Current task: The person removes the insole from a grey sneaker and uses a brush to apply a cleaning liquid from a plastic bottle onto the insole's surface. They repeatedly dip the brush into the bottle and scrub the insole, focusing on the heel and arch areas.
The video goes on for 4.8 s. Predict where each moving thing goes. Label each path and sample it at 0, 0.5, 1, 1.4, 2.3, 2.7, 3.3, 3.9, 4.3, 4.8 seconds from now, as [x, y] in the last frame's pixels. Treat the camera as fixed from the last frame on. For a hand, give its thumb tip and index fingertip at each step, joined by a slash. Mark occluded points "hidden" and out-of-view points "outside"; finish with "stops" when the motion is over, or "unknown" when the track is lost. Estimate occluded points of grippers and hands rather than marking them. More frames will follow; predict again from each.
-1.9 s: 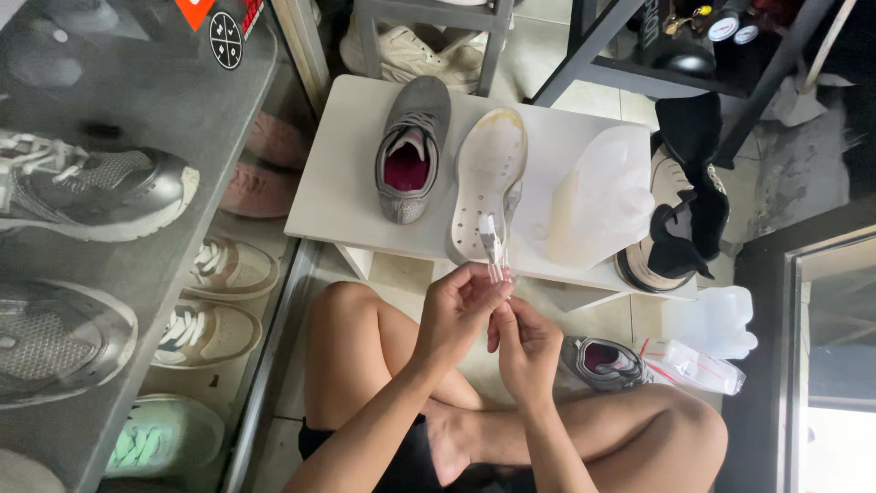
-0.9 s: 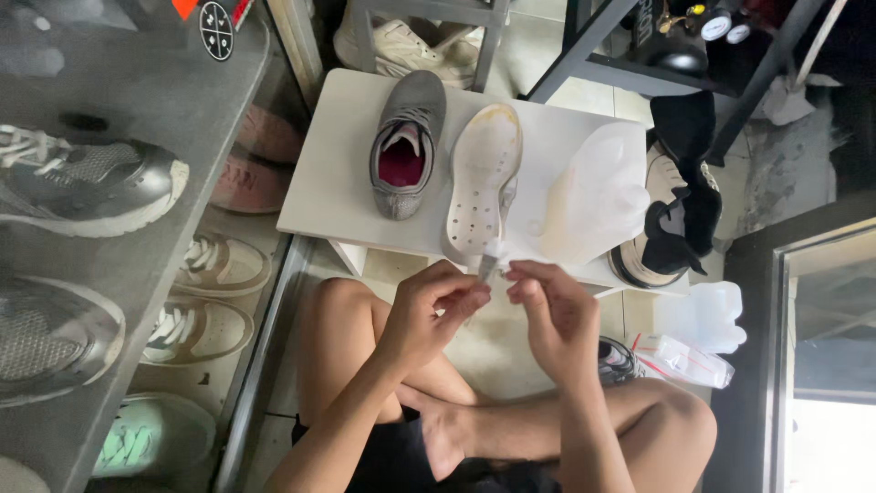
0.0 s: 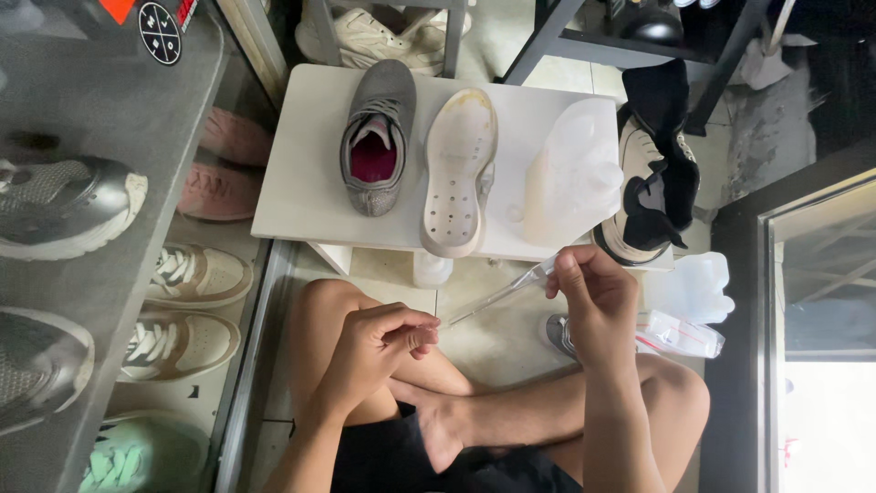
small flat brush with clear handle: [506, 292] [506, 299] [450, 273] [441, 295] [443, 291] [429, 287] [453, 306] [449, 320] [439, 313] [459, 314]
clear plastic brush sleeve: [504, 293] [504, 300] [450, 276] [443, 302] [445, 298] [434, 296] [455, 303] [449, 320] [439, 316] [459, 317]
left hand: [437, 342]/[437, 338] [438, 350]/[446, 327] [459, 311]/[465, 302] [440, 292]/[451, 291] [441, 283]/[448, 281] [418, 275]/[427, 270] [467, 312]/[467, 299] [467, 308]/[469, 294] [433, 281]/[435, 266] [449, 299]/[455, 297]
right hand: [565, 262]/[556, 280] [562, 269]/[551, 287] [471, 327]/[464, 315] [451, 346]/[443, 353] [454, 340]/[448, 353] [449, 349]/[446, 337] [484, 301]/[484, 283] [480, 316]/[479, 281] [442, 355]/[435, 348] [459, 341]/[450, 343]

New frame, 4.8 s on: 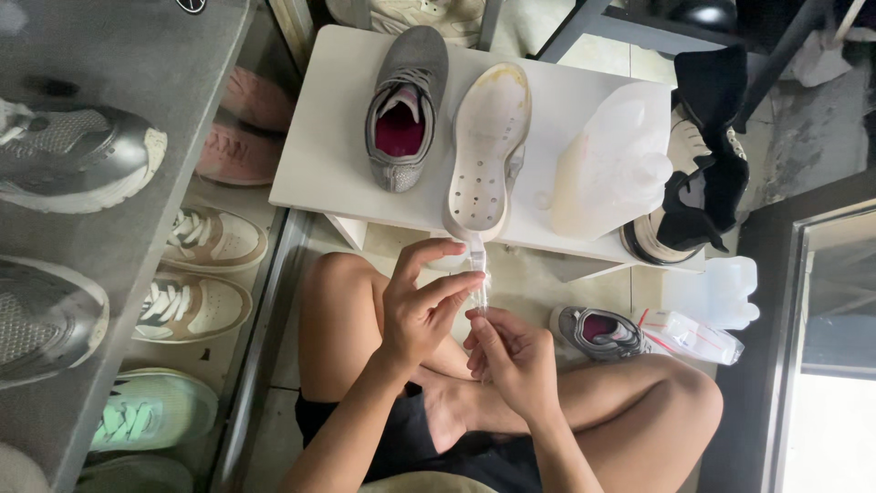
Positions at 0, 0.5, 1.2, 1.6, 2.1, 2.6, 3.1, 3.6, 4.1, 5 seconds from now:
small flat brush with clear handle: [482, 301] [488, 301] [475, 288] [409, 246] [494, 288] [519, 297] [516, 300] [525, 303] [631, 283] [695, 249]
left hand: [474, 285]/[481, 284] [453, 289]/[481, 310] [469, 257]/[470, 264] [391, 210]/[404, 218] [492, 268]/[493, 262] [445, 225]/[457, 226] [512, 271]/[522, 262] [509, 278]/[503, 239] [465, 229]/[446, 202] [494, 258]/[428, 193]
right hand: [478, 329]/[468, 329] [485, 326]/[476, 317] [480, 327]/[469, 316] [501, 330]/[488, 330] [503, 314]/[489, 307] [526, 324]/[511, 321] [524, 323]/[510, 316] [532, 328]/[517, 323] [637, 317]/[645, 300] [649, 259]/[693, 251]

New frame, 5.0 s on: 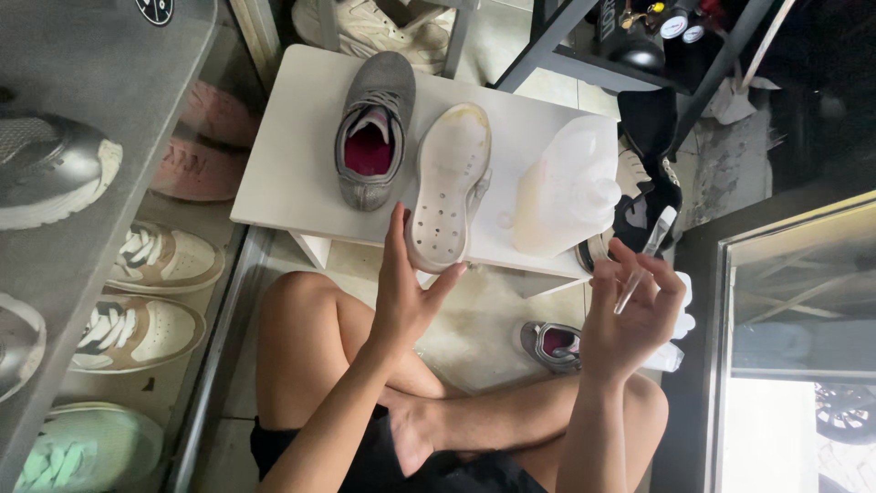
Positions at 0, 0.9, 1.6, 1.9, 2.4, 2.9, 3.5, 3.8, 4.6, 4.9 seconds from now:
small flat brush with clear handle: [643, 263] [591, 278] [533, 341] [501, 268] [498, 255] [520, 330] [648, 303] [682, 197] [646, 168] [623, 184]
white perforated shoe sole: [450, 185] [447, 208] [464, 108] [464, 107] [465, 119] [466, 125] [466, 117] [463, 117] [463, 129] [463, 130]
left hand: [463, 273]/[399, 211] [429, 255]/[433, 240] [434, 185]/[435, 141] [434, 168]/[435, 140] [436, 170]/[437, 146] [433, 170]/[437, 148] [430, 142]/[467, 144] [432, 148]/[448, 149] [434, 148]/[454, 147] [434, 150]/[456, 148]
right hand: [605, 273]/[642, 265] [539, 294]/[579, 282] [533, 357]/[531, 349] [512, 283]/[505, 280] [499, 270]/[502, 275] [530, 350]/[545, 362] [708, 317]/[661, 310] [769, 200]/[774, 202] [675, 142]/[671, 143] [631, 166]/[631, 174]

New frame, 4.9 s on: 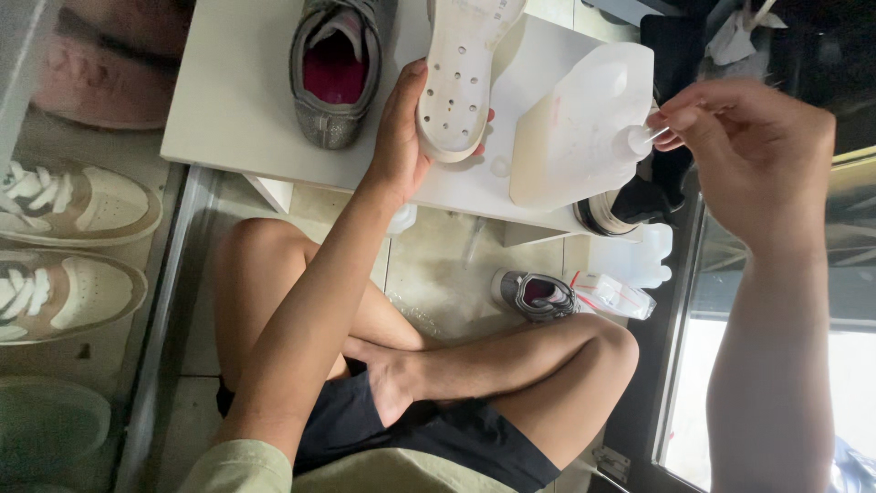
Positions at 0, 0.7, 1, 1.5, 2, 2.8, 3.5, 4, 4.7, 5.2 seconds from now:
small flat brush with clear handle: [660, 131] [646, 135] [646, 134] [713, 118] [752, 113] [682, 122] [679, 136] [669, 181] [647, 235] [678, 262]
white perforated shoe sole: [465, 48] [467, 44] [469, 41] [468, 41] [474, 39] [475, 39] [480, 38] [515, 137] [551, 209] [557, 218]
left hand: [429, 74]/[454, 72] [430, 73]/[454, 74] [431, 73]/[457, 73] [430, 75]/[457, 73] [433, 76]/[461, 74] [431, 76]/[463, 73] [428, 79]/[444, 77] [449, 216]/[476, 180] [473, 302]/[495, 255] [480, 323]/[515, 267]
right hand: [675, 109]/[672, 119] [650, 134]/[649, 139] [649, 135]/[650, 141] [737, 104]/[751, 105] [791, 98]/[793, 100] [724, 118]/[709, 121] [715, 117]/[686, 147] [706, 167]/[691, 149] [648, 243]/[673, 228] [700, 260]/[706, 285]

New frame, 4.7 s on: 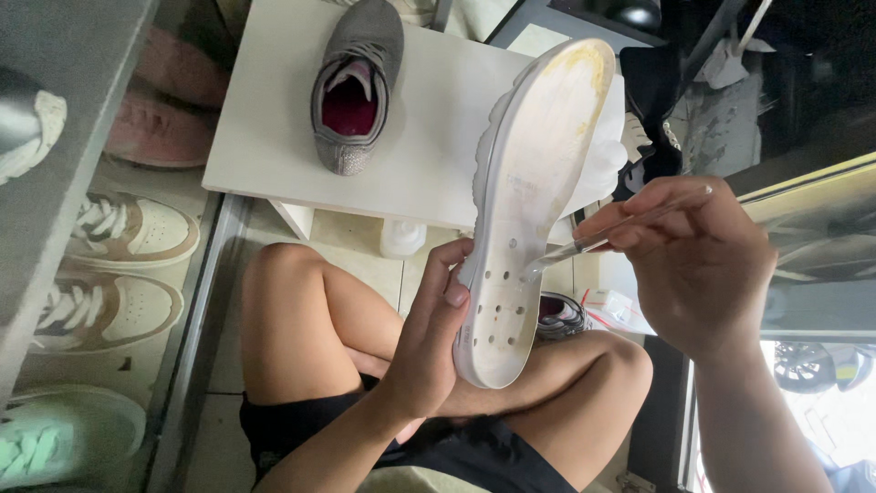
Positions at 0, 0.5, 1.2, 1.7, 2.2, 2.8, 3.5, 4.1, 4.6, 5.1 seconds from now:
small flat brush with clear handle: [616, 231] [640, 250] [615, 309] [616, 300] [629, 289] [590, 336] [598, 310] [587, 334] [757, 183] [680, 126]
white perforated shoe sole: [530, 212] [530, 215] [533, 189] [542, 200] [554, 208] [542, 209] [545, 222] [532, 222] [524, 233] [464, 216]
left hand: [464, 293]/[487, 258] [465, 305]/[500, 263] [461, 318]/[476, 259] [475, 316]/[487, 260] [479, 320]/[495, 267] [467, 315]/[484, 264] [465, 325]/[481, 278] [456, 320]/[476, 275] [457, 327]/[467, 255] [400, 303]/[431, 233]
right hand: [619, 238]/[637, 223] [658, 248]/[665, 268] [621, 310]/[642, 313] [646, 353]/[635, 333] [635, 286]/[649, 287] [597, 347]/[604, 341] [612, 319]/[633, 321] [602, 342]/[611, 343] [782, 187]/[807, 200] [688, 123]/[718, 101]

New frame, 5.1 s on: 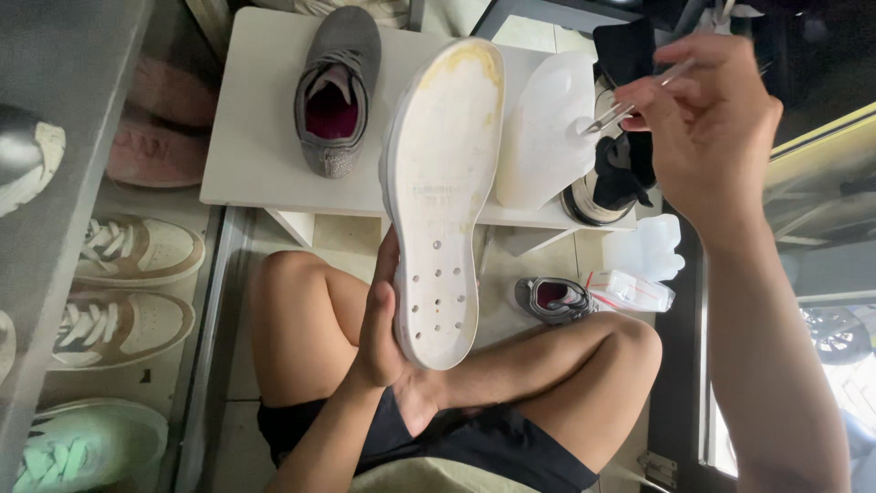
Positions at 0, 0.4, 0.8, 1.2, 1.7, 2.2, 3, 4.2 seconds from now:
small flat brush with clear handle: [639, 97] [607, 119] [588, 128] [614, 114] [652, 96] [654, 107] [623, 126] [584, 178]
white perforated shoe sole: [441, 205] [414, 215] [423, 230] [431, 231] [431, 233] [430, 233] [435, 242] [478, 263]
left hand: [384, 292]/[414, 225] [391, 291]/[397, 245] [380, 269]/[406, 244] [394, 267]/[417, 256] [400, 264]/[420, 257] [402, 260]/[423, 243] [398, 266]/[425, 248] [445, 288]/[476, 255]
right hand: [647, 93]/[671, 69] [604, 116]/[598, 109] [589, 134]/[593, 135] [638, 100]/[632, 106] [647, 97]/[659, 90] [677, 99]/[677, 103] [649, 116]/[643, 141] [586, 185]/[601, 172]

